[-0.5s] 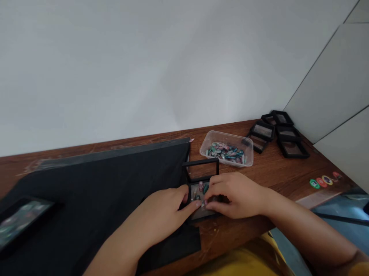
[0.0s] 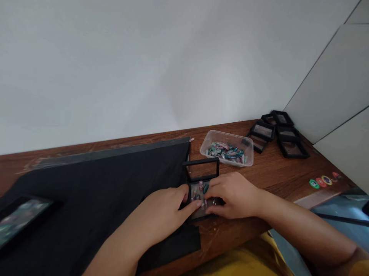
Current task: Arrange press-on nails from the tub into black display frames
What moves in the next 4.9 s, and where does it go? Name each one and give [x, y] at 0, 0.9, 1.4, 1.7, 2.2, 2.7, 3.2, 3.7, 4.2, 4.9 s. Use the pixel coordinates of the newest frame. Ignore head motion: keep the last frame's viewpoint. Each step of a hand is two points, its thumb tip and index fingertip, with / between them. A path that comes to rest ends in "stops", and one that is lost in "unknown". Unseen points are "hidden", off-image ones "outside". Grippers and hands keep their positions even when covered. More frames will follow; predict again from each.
left hand: [197, 199]/[188, 205] [197, 203]/[187, 205] [195, 212]/[190, 204] [194, 212]/[190, 204] [196, 209]/[188, 205] [195, 202]/[184, 209] [190, 189]/[187, 202] [193, 191]/[185, 201] [196, 191]/[185, 204] [197, 204]/[180, 211]
right hand: [206, 212]/[208, 203] [206, 210]/[207, 202] [205, 210]/[201, 202] [203, 210]/[204, 203] [202, 207]/[204, 197] [212, 172]/[209, 164] [214, 170]/[205, 159] [213, 173]/[205, 158] [216, 169]/[207, 155] [216, 171]/[207, 167]

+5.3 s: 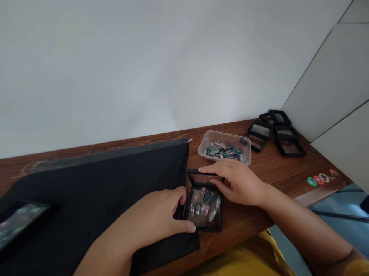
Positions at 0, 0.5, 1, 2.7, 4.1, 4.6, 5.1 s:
black hinged display frame with press-on nails: [205, 206] [205, 207] [204, 206] [204, 192] stops
left hand: [188, 222]/[181, 211] [190, 219]/[184, 209] [192, 218]/[185, 210] [197, 223]/[185, 207] [198, 224]/[186, 206] [195, 222]/[184, 207] [193, 222]/[184, 207]
right hand: [212, 178]/[199, 173] [210, 190]/[200, 193] [203, 232]/[203, 226] unknown

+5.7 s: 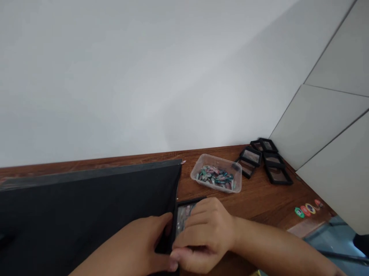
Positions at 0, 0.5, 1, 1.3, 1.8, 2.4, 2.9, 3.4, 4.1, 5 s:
right hand: [164, 260]/[176, 251] [164, 264]/[176, 254] [171, 253]/[183, 257] [177, 228]/[191, 233] [182, 208]/[186, 209] [179, 218]/[187, 223] [180, 216]/[177, 209] [180, 221]/[171, 202] [176, 230]/[172, 212] [173, 237]/[169, 214]

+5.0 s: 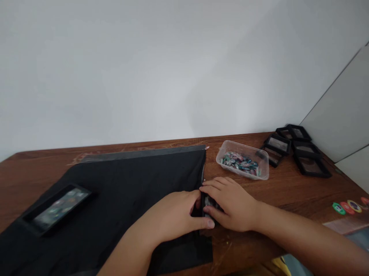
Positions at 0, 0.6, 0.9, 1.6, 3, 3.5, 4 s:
right hand: [203, 210]/[198, 191] [204, 207]/[200, 181] [209, 192]/[203, 174] [210, 192]/[209, 185] [206, 198]/[204, 188] [202, 206]/[203, 185] [219, 225]/[202, 181]

